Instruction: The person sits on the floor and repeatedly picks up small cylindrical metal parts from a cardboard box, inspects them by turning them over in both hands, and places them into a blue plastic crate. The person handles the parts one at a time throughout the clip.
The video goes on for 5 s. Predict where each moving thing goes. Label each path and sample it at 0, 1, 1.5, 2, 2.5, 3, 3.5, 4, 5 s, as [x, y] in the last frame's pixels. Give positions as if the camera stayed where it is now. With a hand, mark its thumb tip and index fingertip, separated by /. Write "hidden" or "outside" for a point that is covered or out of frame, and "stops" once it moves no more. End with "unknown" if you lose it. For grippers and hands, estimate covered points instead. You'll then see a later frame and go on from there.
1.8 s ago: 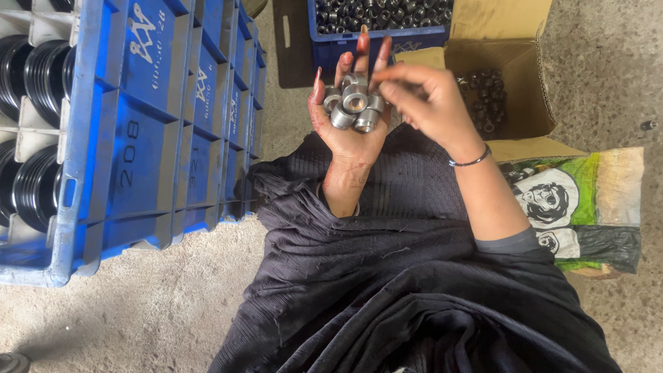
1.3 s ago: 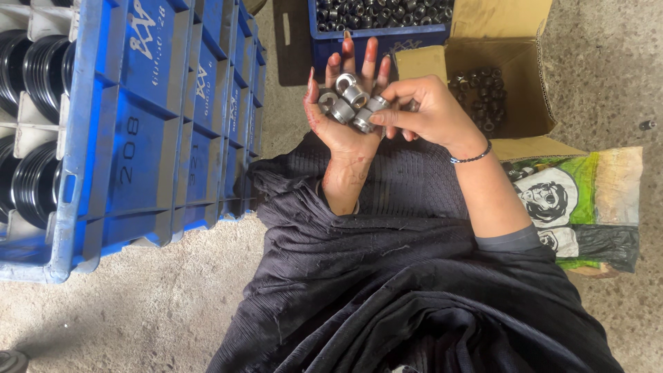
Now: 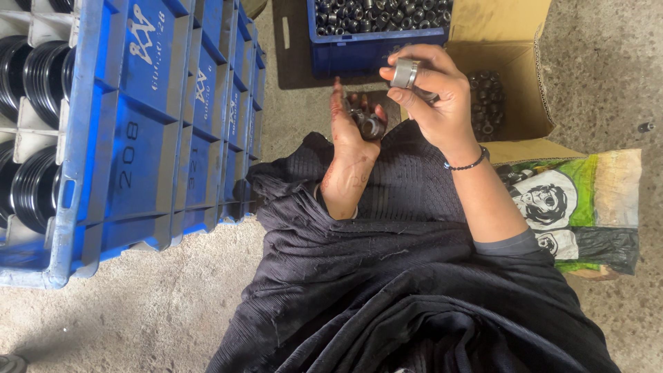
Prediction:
handful of cylindrical metal parts: [366, 120] [380, 117] [380, 122] [382, 122] [384, 125] [385, 127] [386, 127] [382, 118] [378, 98]
cylindrical metal part: [405, 74] [423, 72] hidden hidden hidden hidden hidden hidden hidden
cylindrical metal part: hidden [379, 85] [383, 83] [398, 74] [403, 72] [406, 71] [412, 71] [426, 61] hidden
left hand: [334, 85]/[351, 94] [356, 67]/[392, 89] [345, 71]/[389, 82] [375, 74]/[395, 73] [386, 78]/[398, 66] [388, 77]/[399, 60] [391, 81]/[400, 59] [376, 79]/[379, 53] [352, 62]/[377, 69]
right hand: [389, 91]/[389, 71] [410, 70]/[401, 62] [380, 103]/[395, 86] [389, 93]/[406, 80] [392, 90]/[404, 78] [394, 92]/[402, 76] [397, 91]/[402, 74] [420, 73]/[431, 66] outside

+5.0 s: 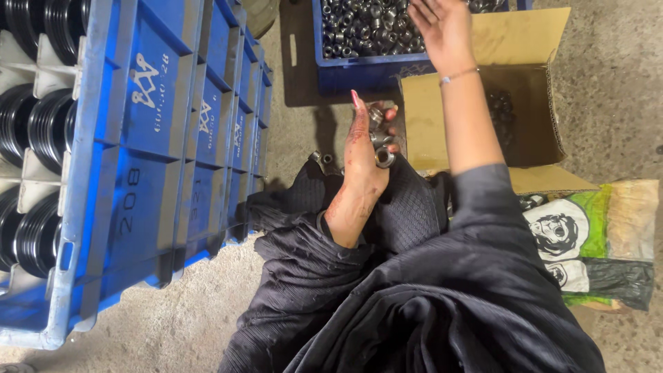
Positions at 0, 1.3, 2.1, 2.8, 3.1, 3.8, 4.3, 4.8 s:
handful of cylindrical metal parts: [380, 137] [382, 168] [388, 174] [388, 176] [389, 178] [385, 175] [387, 176] [384, 164]
cylindrical metal part: hidden [414, 121] [419, 129] [417, 129] [418, 132] [418, 131] [419, 131] [435, 126]
left hand: [354, 102]/[380, 107] [392, 131]/[402, 108] [401, 136]/[408, 115] [398, 132]/[408, 114] [398, 136]/[409, 113] [399, 135]/[407, 112] [400, 131]/[409, 110] [374, 120]/[399, 109]
right hand: outside [405, 140]/[406, 124] [407, 149]/[414, 134] [403, 151]/[410, 137] [403, 152]/[410, 141] [406, 151]/[411, 135] [409, 152]/[411, 136] [423, 132]/[426, 128]

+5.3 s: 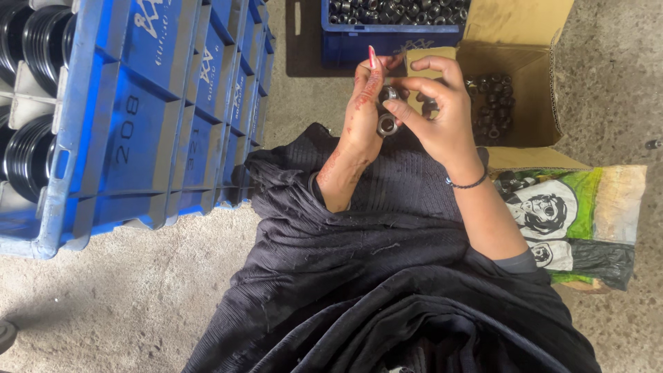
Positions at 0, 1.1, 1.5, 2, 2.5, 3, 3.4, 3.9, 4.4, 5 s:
handful of cylindrical metal parts: [388, 113] [393, 126] [392, 127] [392, 126] [393, 124] [388, 110] [389, 122] [388, 128] stops
cylindrical metal part: [430, 105] [446, 95] [449, 96] [448, 93] [445, 94] [464, 103] hidden hidden hidden hidden
cylindrical metal part: [391, 96] [417, 78] [421, 80] [423, 78] [423, 79] [467, 81] [458, 88] [475, 73] [472, 72] [469, 73]
cylindrical metal part: hidden hidden hidden hidden hidden [395, 93] [408, 96] [423, 89] [431, 81] [429, 86]
left hand: [373, 64]/[388, 60] [396, 75]/[413, 74] [402, 77]/[418, 68] [407, 78]/[419, 56] [404, 75]/[422, 62] [385, 73]/[401, 48] [404, 76]/[409, 48] [401, 77]/[415, 80] [411, 86]/[415, 62] [412, 83]/[424, 65]
right hand: [388, 105]/[394, 87] [407, 98]/[417, 85] [411, 98]/[422, 89] [413, 97]/[424, 87] [412, 97]/[422, 86] [483, 47]/[465, 64] [419, 100]/[427, 71] [404, 108]/[433, 90] [416, 99]/[432, 87] [413, 107]/[429, 91]

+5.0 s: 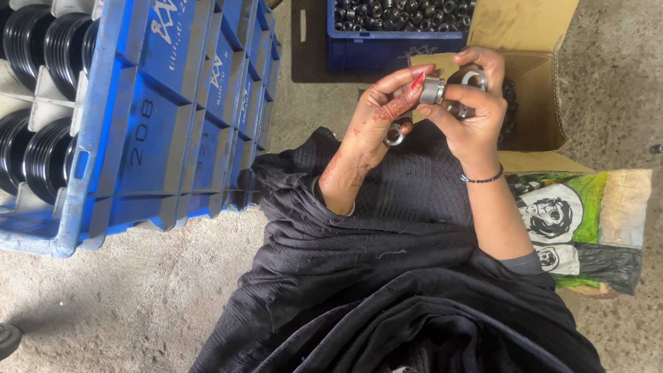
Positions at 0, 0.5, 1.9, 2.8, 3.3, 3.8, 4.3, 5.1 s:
handful of cylindrical metal parts: [396, 133] [397, 129] [395, 121] [404, 110] hidden hidden hidden hidden
cylindrical metal part: [432, 91] [432, 89] [441, 84] [459, 79] [471, 78] [468, 78] [475, 81] [463, 81]
cylindrical metal part: hidden hidden hidden [411, 91] [431, 89] [430, 90] [434, 91] [427, 93]
left hand: [416, 88]/[427, 70] [416, 88]/[425, 68] [410, 87]/[413, 67] [398, 76]/[422, 70] [415, 86]/[427, 69] [413, 85]/[425, 73] [417, 90]/[428, 75] [411, 77]/[418, 92]
right hand: [417, 112]/[433, 96] [417, 107]/[433, 92] [471, 80]/[450, 85] [415, 109]/[425, 83] [420, 105]/[436, 96] [419, 108]/[434, 100] [422, 106]/[438, 101] [416, 112]/[426, 104]

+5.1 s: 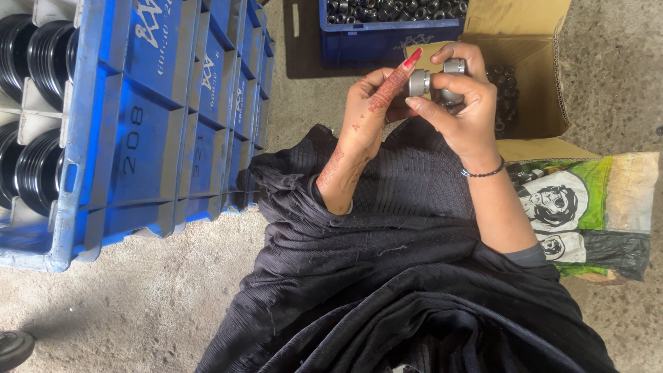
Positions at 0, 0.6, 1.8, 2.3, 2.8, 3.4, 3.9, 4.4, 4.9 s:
handful of cylindrical metal parts: hidden hidden hidden hidden [392, 102] [386, 99] [387, 96] [393, 87] [387, 83]
cylindrical metal part: [420, 83] [424, 89] [417, 78] [421, 77] [505, 46] hidden hidden hidden hidden
left hand: [402, 67]/[411, 82] [404, 78]/[410, 80] [399, 72]/[411, 66] [403, 79]/[411, 65] [380, 68]/[398, 77] [369, 71]/[388, 84] [376, 69]/[388, 81] [380, 59]/[389, 73] [372, 53]/[380, 66]
right hand: [408, 103]/[418, 94] [423, 92]/[428, 96] [413, 93]/[419, 85] [413, 94]/[418, 88] [534, 31]/[499, 44] unknown

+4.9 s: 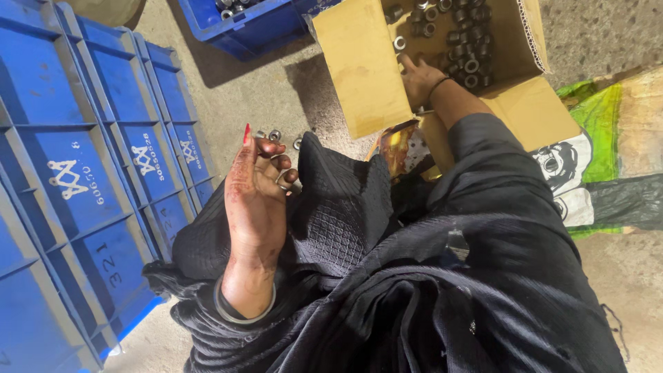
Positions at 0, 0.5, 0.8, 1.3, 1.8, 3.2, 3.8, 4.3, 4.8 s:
handful of cylindrical metal parts: [284, 173] [280, 179] [275, 181] [273, 183] [275, 184] [290, 177] hidden hidden hidden
handful of cylindrical metal parts: hidden hidden hidden hidden hidden [416, 57] [270, 195] [271, 201] [248, 197]
left hand: [244, 145]/[266, 152] [235, 153]/[258, 157] [233, 152]/[255, 158] [227, 157]/[249, 162] [230, 161]/[253, 164] [239, 163]/[266, 161] [215, 172]/[253, 113] [215, 177]/[245, 166] [202, 171]/[222, 165]
right hand: [401, 107]/[391, 79] [407, 107]/[392, 83] [401, 104]/[394, 80] [403, 101]/[394, 72] [402, 88]/[391, 62] [413, 62]/[413, 41] [292, 221]/[256, 199] [361, 75]/[360, 69] [415, 56]/[429, 10]

